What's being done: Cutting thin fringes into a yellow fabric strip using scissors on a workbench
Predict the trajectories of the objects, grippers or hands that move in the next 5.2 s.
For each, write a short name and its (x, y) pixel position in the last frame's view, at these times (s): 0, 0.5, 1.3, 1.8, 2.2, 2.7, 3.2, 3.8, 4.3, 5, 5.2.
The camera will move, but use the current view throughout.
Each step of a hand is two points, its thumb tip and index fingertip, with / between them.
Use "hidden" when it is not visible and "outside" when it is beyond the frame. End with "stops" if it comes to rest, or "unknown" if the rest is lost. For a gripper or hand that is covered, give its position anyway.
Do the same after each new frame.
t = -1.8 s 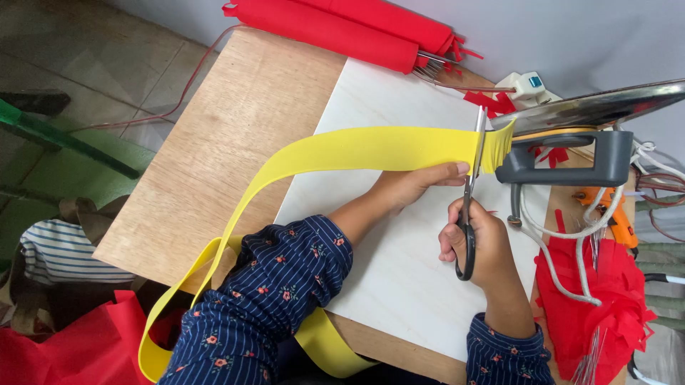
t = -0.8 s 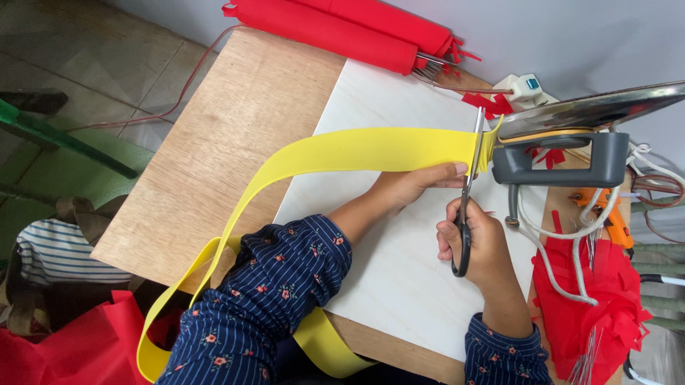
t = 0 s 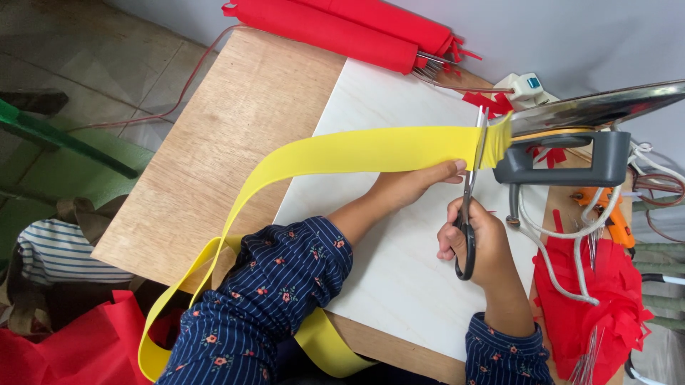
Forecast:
left hand: (466, 163)/(466, 154) (462, 158)/(460, 149) (468, 163)/(466, 152) (466, 159)/(464, 149) (465, 159)/(464, 148) (465, 158)/(464, 149) (466, 159)/(461, 146) (467, 174)/(463, 159) stops

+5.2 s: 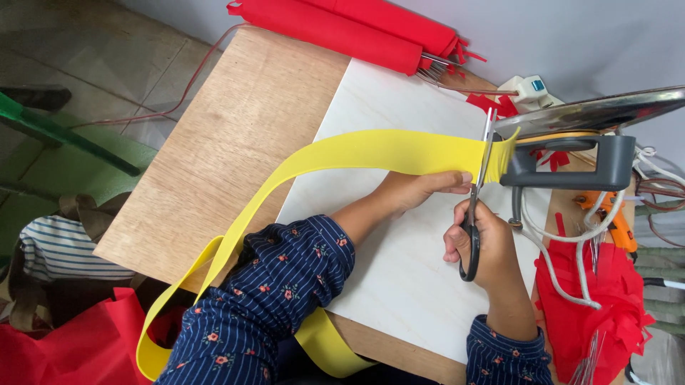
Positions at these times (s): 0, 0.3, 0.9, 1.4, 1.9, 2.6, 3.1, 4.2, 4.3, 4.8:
left hand: (468, 180)/(467, 163) (469, 180)/(466, 163) (471, 178)/(469, 163) (472, 172)/(468, 157) (469, 162)/(462, 148) (473, 159)/(465, 149) (477, 157)/(475, 152) (473, 158)/(468, 152) stops
right hand: (444, 227)/(454, 227) (445, 221)/(455, 226) (444, 220)/(454, 224) (441, 231)/(452, 226) (434, 235)/(446, 227) (431, 229)/(446, 227) (430, 231)/(450, 224) (435, 228)/(447, 230) stops

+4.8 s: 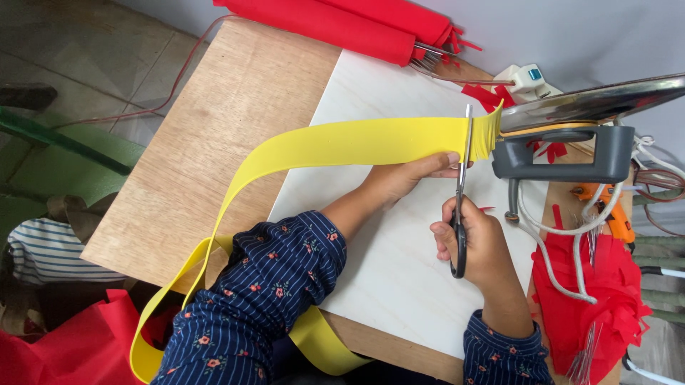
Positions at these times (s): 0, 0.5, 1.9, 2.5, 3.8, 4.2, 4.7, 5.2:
left hand: (468, 153)/(463, 144) (468, 170)/(463, 156) (473, 181)/(473, 167) (467, 177)/(467, 166) (466, 174)/(466, 162) (469, 145)/(467, 147) (470, 151)/(465, 146) (467, 154)/(460, 143)

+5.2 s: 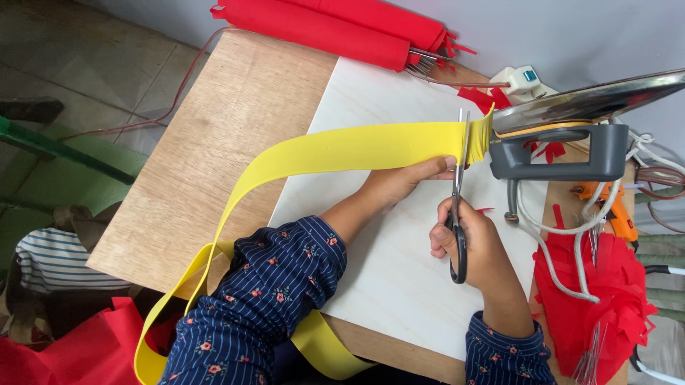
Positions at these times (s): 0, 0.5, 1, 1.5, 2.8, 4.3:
left hand: (462, 156)/(456, 146) (461, 152)/(458, 142) (462, 154)/(458, 145) (460, 152)/(458, 145) (465, 167)/(467, 159) (461, 157)/(454, 144)

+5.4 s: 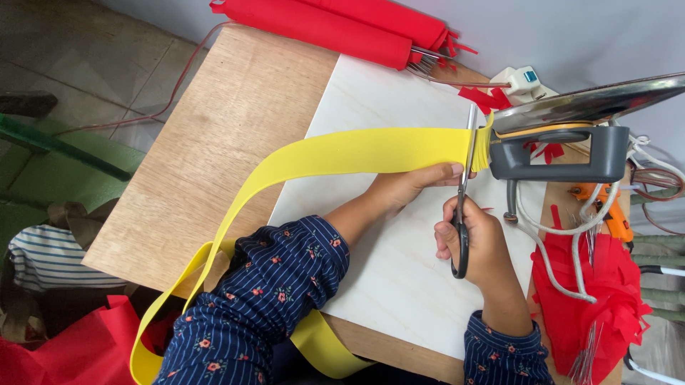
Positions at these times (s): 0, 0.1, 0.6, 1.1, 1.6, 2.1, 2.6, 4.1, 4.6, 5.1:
left hand: (473, 167)/(468, 157) (473, 164)/(469, 154) (471, 165)/(468, 153) (472, 164)/(469, 156) (460, 154)/(458, 151) (452, 151)/(446, 144) (454, 151)/(448, 142) stops

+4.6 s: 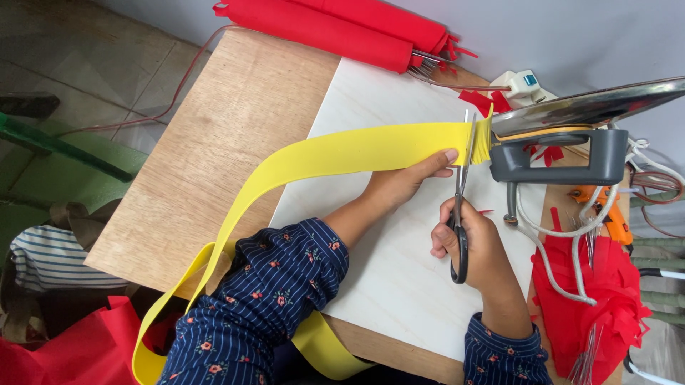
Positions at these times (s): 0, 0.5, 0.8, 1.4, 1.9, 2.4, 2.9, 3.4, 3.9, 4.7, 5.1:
left hand: (457, 153)/(450, 144) (457, 151)/(452, 143) (458, 152)/(454, 144) (459, 152)/(454, 142) (458, 150)/(454, 142) (459, 152)/(453, 143) (461, 159)/(453, 148) (465, 166)/(459, 152) (464, 164)/(460, 151) (462, 164)/(458, 152) (463, 171)/(460, 156)
right hand: (430, 226)/(440, 225) (430, 222)/(440, 226) (429, 223)/(440, 226) (428, 222)/(440, 225) (428, 222)/(439, 225) (429, 222)/(441, 226) (432, 224)/(442, 226) (437, 219)/(446, 224) (436, 217)/(445, 224) (436, 220)/(445, 224) (442, 216)/(447, 222)

